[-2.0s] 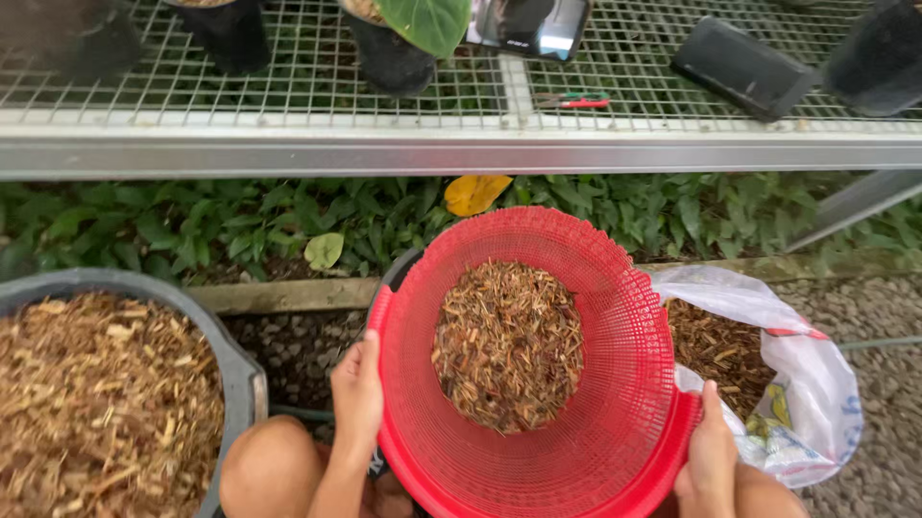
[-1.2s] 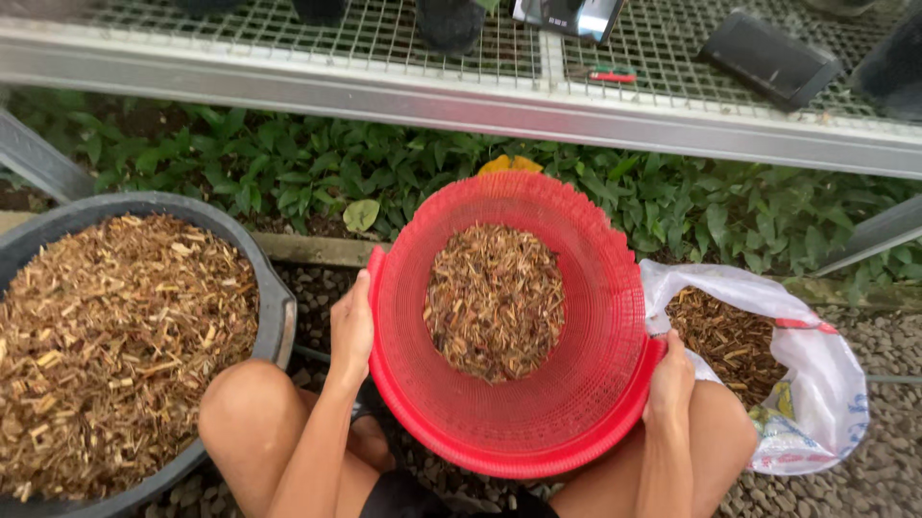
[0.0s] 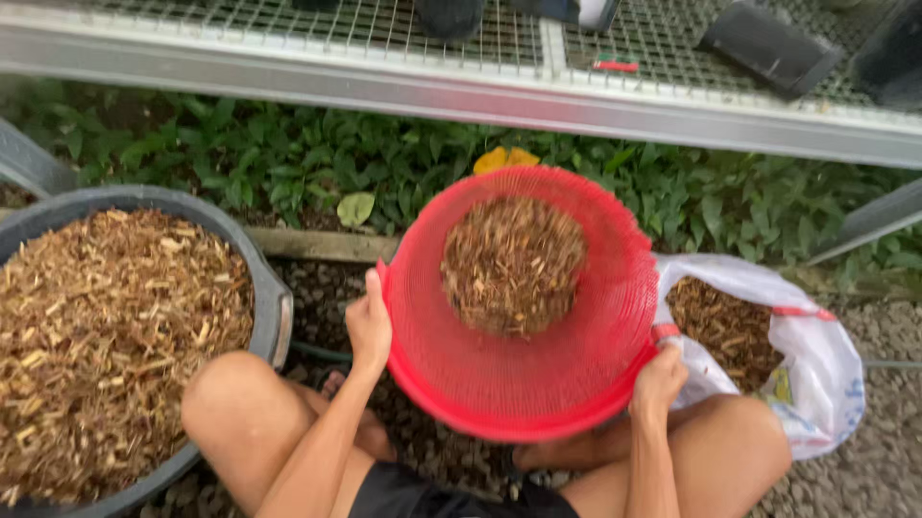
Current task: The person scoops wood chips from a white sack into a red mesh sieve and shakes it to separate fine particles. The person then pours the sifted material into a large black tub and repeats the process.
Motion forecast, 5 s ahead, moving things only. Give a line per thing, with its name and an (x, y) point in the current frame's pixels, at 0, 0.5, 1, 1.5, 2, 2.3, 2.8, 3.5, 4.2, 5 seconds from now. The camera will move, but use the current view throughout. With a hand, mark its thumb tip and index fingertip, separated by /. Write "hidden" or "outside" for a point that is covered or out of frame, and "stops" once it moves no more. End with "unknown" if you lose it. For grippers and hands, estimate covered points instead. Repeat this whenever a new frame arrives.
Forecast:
red mesh sieve: (519, 302) (520, 303) (517, 306) (516, 309) (517, 315) (507, 330) (508, 333) (504, 334) (521, 304) (506, 328)
right hand: (666, 341)/(642, 354) (668, 341)/(646, 346) (662, 342)/(644, 357) (662, 343)/(642, 362) (664, 341)/(646, 347) (643, 335)/(623, 355) (649, 332)/(631, 351) (642, 338)/(621, 357) (666, 341)/(645, 351) (644, 332)/(626, 352)

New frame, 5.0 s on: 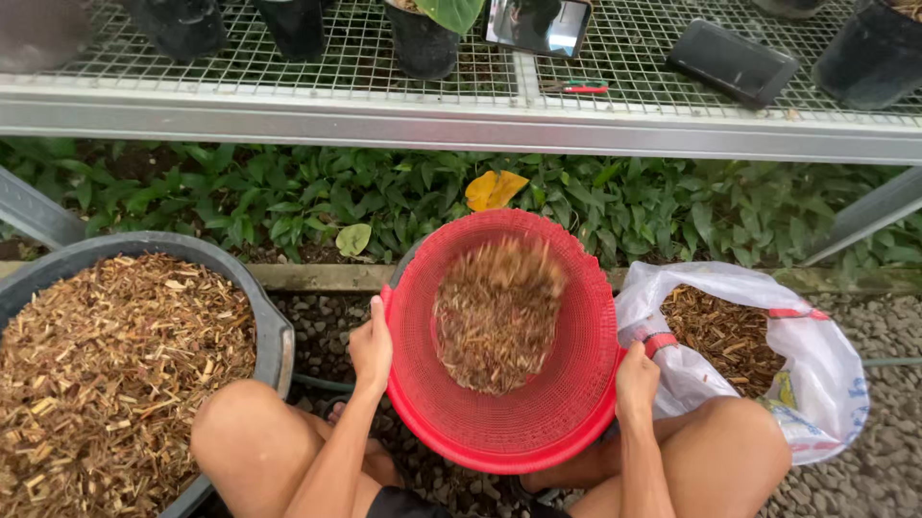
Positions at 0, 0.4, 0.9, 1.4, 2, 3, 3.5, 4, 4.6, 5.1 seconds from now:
red mesh sieve: (501, 340) (507, 316) (510, 305) (513, 307) (510, 307) (519, 337) (515, 311) (508, 316) (499, 313) (501, 319)
left hand: (375, 297)/(382, 340) (371, 300)/(385, 336) (367, 303)/(377, 340) (362, 304)/(373, 343) (364, 300)/(374, 339) (393, 311)/(398, 344) (427, 349)/(421, 353) (429, 352)/(425, 353) (438, 251)/(426, 260) (477, 232)/(465, 253)
right hand: (639, 338)/(623, 359) (655, 341)/(637, 361) (660, 344)/(642, 363) (664, 348)/(645, 368) (663, 344)/(643, 363) (645, 318)/(639, 352) (591, 245)/(614, 279) (574, 264)/(600, 296) (599, 348)/(583, 376) (590, 357)/(562, 372)

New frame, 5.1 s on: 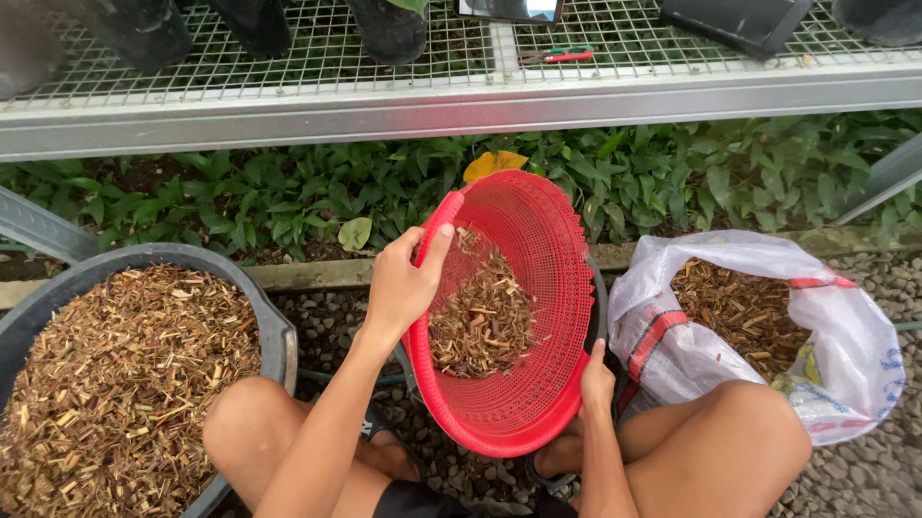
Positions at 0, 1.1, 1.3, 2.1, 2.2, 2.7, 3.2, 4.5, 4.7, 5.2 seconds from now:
red mesh sieve: (498, 312) (539, 311) (548, 295) (491, 306) (481, 309) (494, 309) (525, 319) (513, 309) (504, 335) (505, 333)
left hand: (450, 229)/(444, 251) (427, 325)/(425, 342) (450, 363)/(436, 358) (428, 259)/(425, 239) (446, 259)/(441, 236) (392, 274)/(389, 257) (385, 322)/(417, 317) (375, 319)/(392, 353) (381, 317)/(393, 354) (381, 311)/(392, 352)
right hand: (601, 343)/(574, 359) (642, 259)/(651, 285) (644, 259)/(656, 287) (573, 329)/(567, 339) (569, 329)/(560, 340) (618, 312)/(605, 332) (678, 253)/(656, 262) (673, 329)/(645, 346) (648, 328)/(629, 341) (649, 332)/(631, 343)

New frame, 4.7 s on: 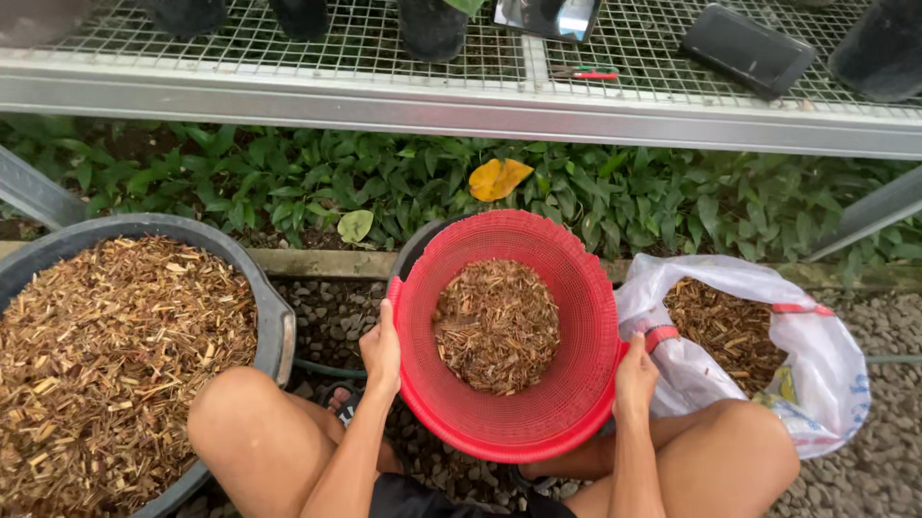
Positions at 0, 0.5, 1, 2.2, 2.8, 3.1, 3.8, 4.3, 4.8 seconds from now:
red mesh sieve: (504, 334) (504, 332) (505, 337) (512, 304) (515, 299) (504, 330) (515, 295) (519, 290) (515, 302)
right hand: (642, 339)/(621, 349) (641, 342)/(622, 352) (638, 344)/(616, 358) (654, 341)/(635, 345) (662, 340)/(639, 351) (642, 340)/(620, 355) (661, 339)/(636, 354) (667, 334)/(642, 347) (662, 336)/(638, 359)

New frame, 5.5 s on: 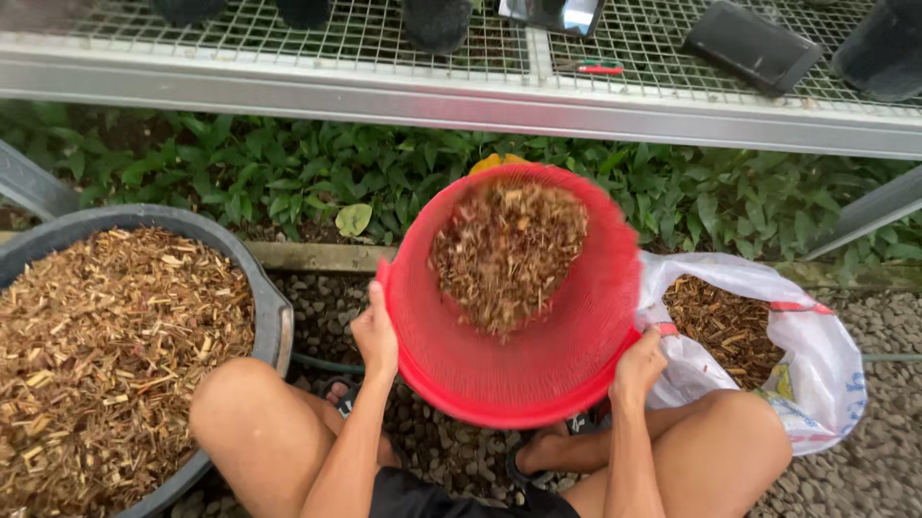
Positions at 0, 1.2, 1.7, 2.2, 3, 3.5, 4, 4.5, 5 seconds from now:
red mesh sieve: (511, 294) (508, 307) (511, 290) (515, 278) (502, 325) (508, 306) (512, 282) (510, 327) (512, 320)
left hand: (373, 289)/(386, 325) (378, 288)/(393, 324) (373, 290)/(381, 329) (367, 293)/(379, 328) (377, 288)/(386, 330) (379, 293)/(389, 326) (371, 290)/(383, 322) (432, 305)/(420, 296) outside/(666, 516)
right hand: (655, 331)/(629, 350) (648, 328)/(622, 339) (661, 328)/(627, 348) (669, 331)/(634, 347) (642, 327)/(611, 348) (653, 328)/(625, 358) (665, 327)/(633, 353) (626, 337)/(618, 332) (641, 339)/(635, 335)

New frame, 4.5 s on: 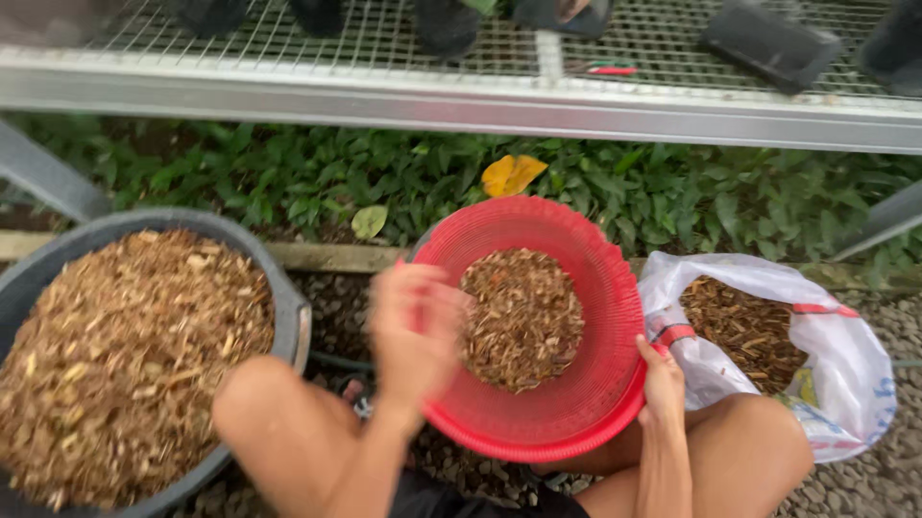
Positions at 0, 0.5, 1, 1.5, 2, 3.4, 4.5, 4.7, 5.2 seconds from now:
red mesh sieve: (526, 328) (528, 322) (531, 320) (543, 312) (520, 320) (535, 284) (537, 284) (526, 324) (524, 311)
left hand: (448, 301)/(437, 291) outside/(675, 512) outside (478, 307)/(457, 299) (401, 272)/(413, 293) (390, 276)/(409, 309) (384, 279)/(396, 316) (407, 285)/(411, 323) (398, 278)/(405, 320)
right hand: (643, 341)/(635, 336) (658, 344)/(652, 339) (654, 344)/(649, 337) (667, 341)/(657, 332) (652, 326)/(638, 360) (694, 338)/(664, 334) (701, 344)/(659, 358) (674, 339)/(638, 355) (672, 332)/(637, 353)

